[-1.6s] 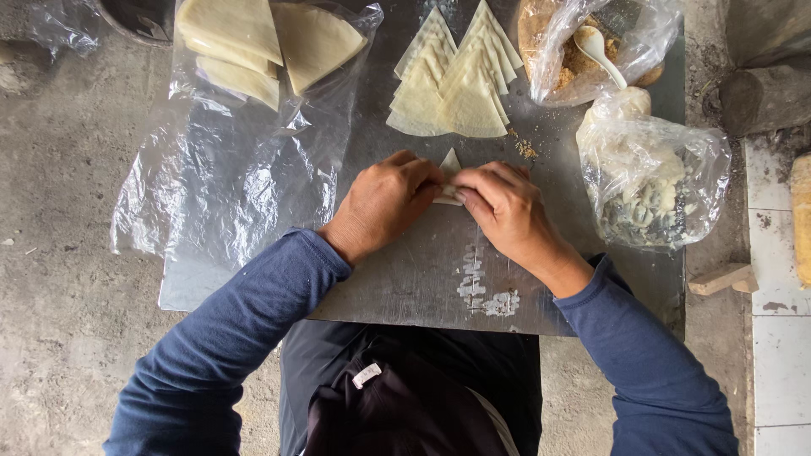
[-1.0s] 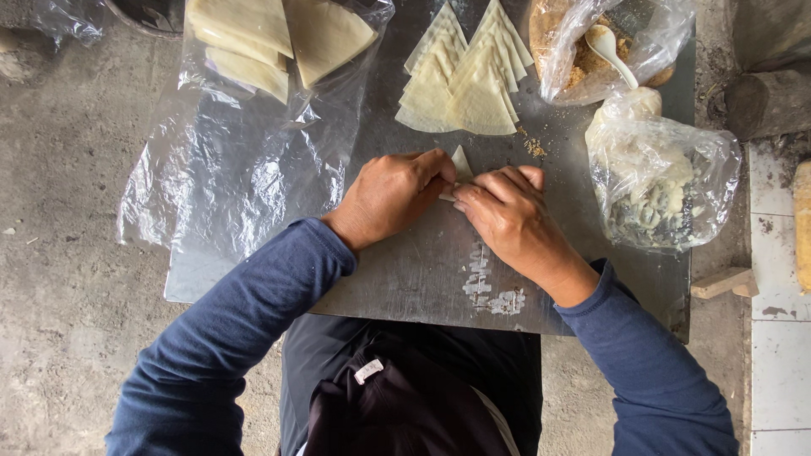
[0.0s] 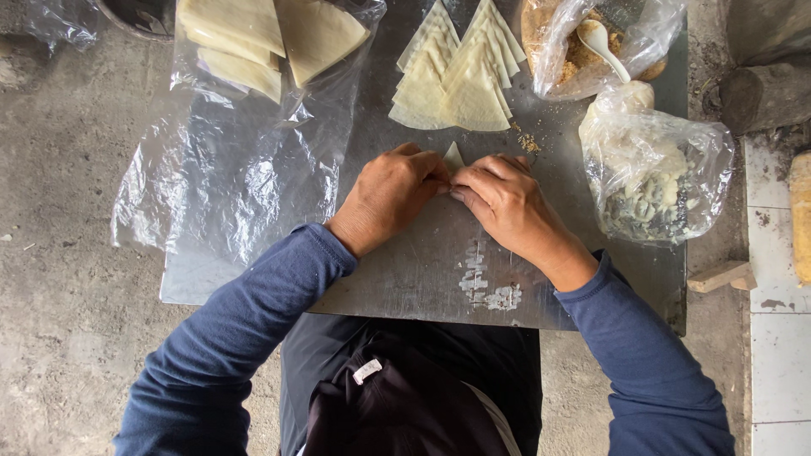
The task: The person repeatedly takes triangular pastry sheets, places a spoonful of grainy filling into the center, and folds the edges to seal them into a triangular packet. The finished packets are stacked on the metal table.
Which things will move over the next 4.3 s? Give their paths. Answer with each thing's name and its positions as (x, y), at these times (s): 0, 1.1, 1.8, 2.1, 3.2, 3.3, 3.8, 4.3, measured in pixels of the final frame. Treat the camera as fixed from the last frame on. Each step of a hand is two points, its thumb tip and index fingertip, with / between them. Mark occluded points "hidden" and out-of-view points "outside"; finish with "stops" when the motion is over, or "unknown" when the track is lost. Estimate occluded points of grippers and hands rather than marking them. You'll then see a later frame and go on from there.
triangular pastry sheet: (452, 168) (450, 166) (453, 160) (454, 161) (458, 165) (455, 166) (475, 378) hidden
left hand: (443, 186)/(441, 175) (443, 176)/(437, 169) (442, 169)/(439, 158) (441, 165)/(437, 152) (439, 171)/(445, 149) (440, 170)/(443, 150) (450, 175)/(447, 150) (444, 170)/(439, 151)
right hand: (458, 194)/(458, 183) (457, 179)/(456, 169) (460, 174)/(459, 166) (459, 174)/(458, 155) (458, 178)/(456, 158) (461, 176)/(460, 162) (488, 396)/(483, 373) (436, 274)/(436, 264)

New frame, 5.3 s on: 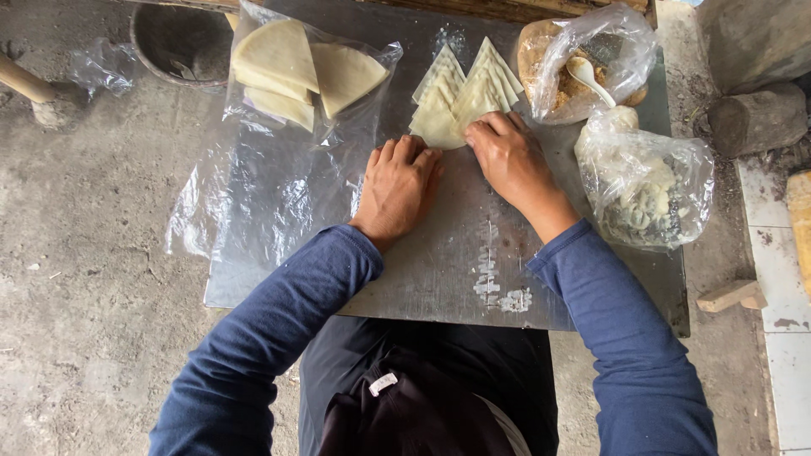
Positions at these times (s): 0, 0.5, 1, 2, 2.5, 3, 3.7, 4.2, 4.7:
triangular pastry sheet: (480, 109) (490, 111) (535, 101) (472, 192) (470, 193) (468, 192) (461, 196) stops
white plastic spoon: (589, 80) (589, 80) (589, 80) (590, 81) (592, 80) (598, 80) (500, 182) (478, 193) (512, 174)
left hand: (437, 171)/(435, 152) (440, 173)/(437, 152) (440, 169)/(442, 152) (446, 197)/(443, 177) (444, 199)/(439, 182) (442, 197)/(438, 182) (437, 194)/(433, 184) stops
right hand: (472, 141)/(472, 137) (502, 105)/(503, 106) (555, 81)/(549, 88) (590, 104)/(604, 94) (608, 99)/(609, 100) (626, 90)/(621, 96) (541, 187)/(536, 183) (516, 215)/(508, 205) (554, 191)/(554, 190)

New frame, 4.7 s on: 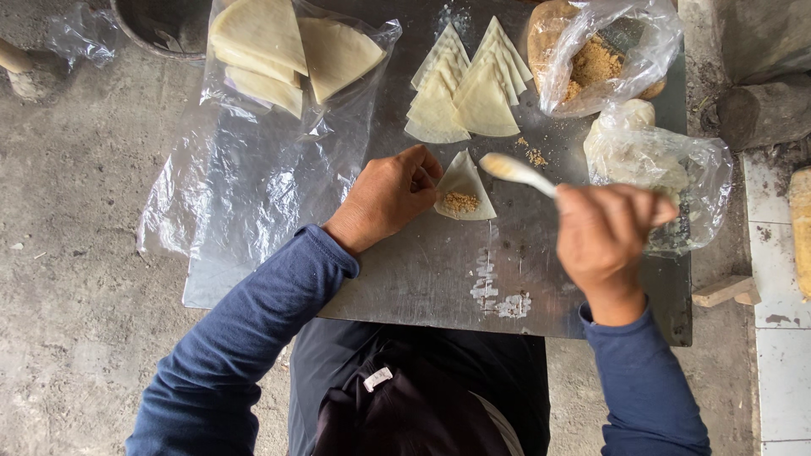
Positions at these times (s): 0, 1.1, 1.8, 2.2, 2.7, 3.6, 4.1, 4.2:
white plastic spoon: (520, 174) (592, 69) stops
left hand: (435, 194)/(433, 177) (436, 198)/(442, 192) (443, 192)/(450, 174) (447, 198)/(455, 174) (449, 203)/(453, 185) (448, 213)/(453, 195) (449, 208)/(452, 192) (452, 216)/(451, 195)
right hand: (564, 191)/(563, 190) (496, 213)/(489, 205) (483, 216)/(483, 207) (482, 205)/(473, 195) (472, 208)/(469, 185) (466, 220)/(462, 206) (461, 231)/(465, 207) (462, 217)/(464, 203)

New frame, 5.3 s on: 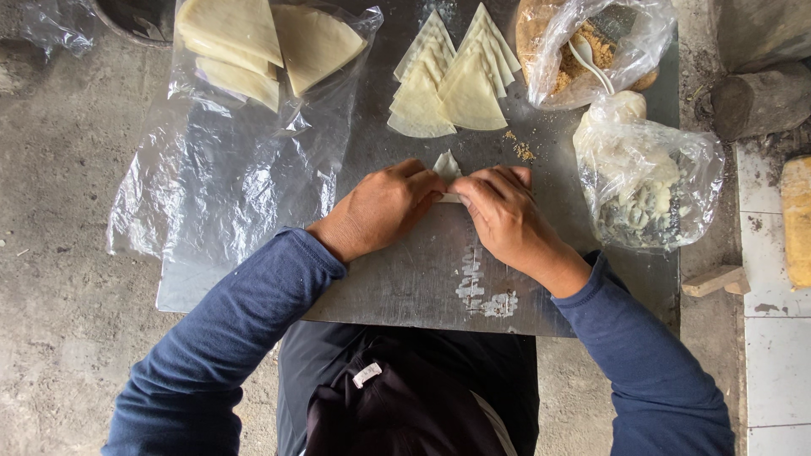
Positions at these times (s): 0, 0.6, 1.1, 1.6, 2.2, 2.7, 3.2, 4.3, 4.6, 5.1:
triangular pastry sheet: (447, 182) (447, 184) (447, 170) (450, 170) (444, 169) (444, 165) (445, 163) (443, 163) (447, 162) (472, 172)
left hand: (436, 203)/(440, 186) (435, 189)/(429, 167) (439, 200)/(439, 181) (438, 188)/(433, 172) (437, 180)/(427, 170) (435, 179)/(428, 169) (437, 175)/(429, 167) (435, 176)/(436, 152) (435, 166)/(435, 149) (432, 146)/(437, 131)
right hand: (464, 200)/(456, 192) (458, 186)/(458, 181) (450, 198)/(454, 190) (449, 197)/(455, 187) (448, 187)/(450, 179) (448, 182)/(454, 176) (452, 177)/(454, 167) (447, 198)/(450, 154) (447, 189)/(449, 139) (474, 179)/(480, 166)

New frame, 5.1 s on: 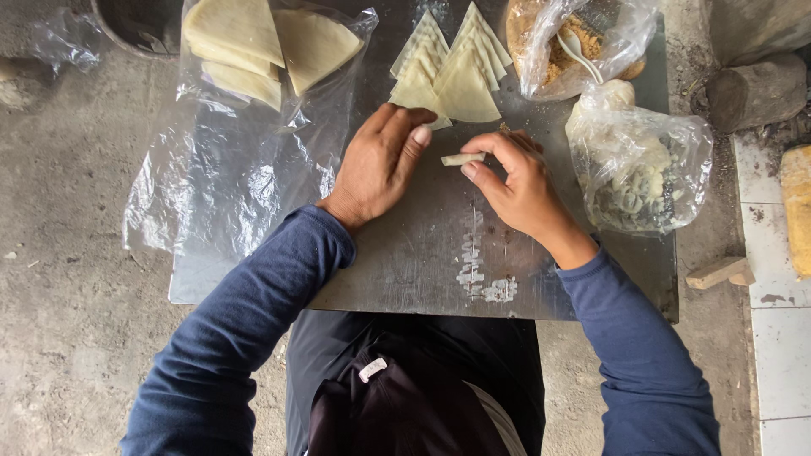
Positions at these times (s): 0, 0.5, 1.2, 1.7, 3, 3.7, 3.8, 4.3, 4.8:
triangular pastry sheet: (463, 158) (429, 369) hidden hidden hidden hidden hidden hidden hidden
triangular pastry sheet: (468, 95) (468, 95) (468, 95) (468, 95) (494, 105) (464, 178) stops
left hand: (422, 131)/(427, 119) (419, 141)/(421, 131) (422, 139)/(419, 131) (420, 138)/(416, 128) (428, 156)/(428, 136) (435, 182)/(429, 163) (435, 184)/(428, 166) stops
right hand: (465, 165)/(470, 152) (436, 373)/(431, 357) (444, 382)/(429, 363) (473, 155)/(474, 134) (513, 116)/(510, 114) (597, 80)/(602, 68) (594, 72)/(608, 56) (595, 66)/(594, 68) (620, 57)/(614, 61)

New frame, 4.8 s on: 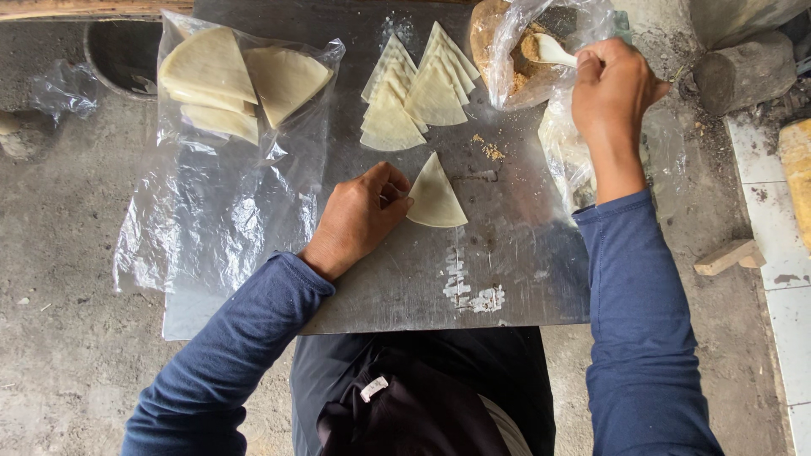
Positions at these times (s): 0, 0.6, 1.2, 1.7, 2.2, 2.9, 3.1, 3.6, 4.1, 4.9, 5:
triangular pastry sheet: (435, 196) (433, 198) (429, 200) (431, 199) (430, 200) (427, 198) (429, 195) (429, 190) (426, 190) (417, 185) (418, 185)
white plastic spoon: (553, 51) (483, 174) (452, 196) (454, 192) (459, 187) (544, 63) (523, 64) stops
right hand: (587, 58)/(582, 62) (519, 176)/(511, 174) (484, 204)/(478, 198) (488, 202)/(482, 195) (493, 191)/(491, 189) (573, 70)/(574, 52) (500, 160)/(503, 143) (462, 213)/(460, 205) (463, 222)/(461, 214) (436, 211)/(436, 196) (435, 213)/(434, 199)

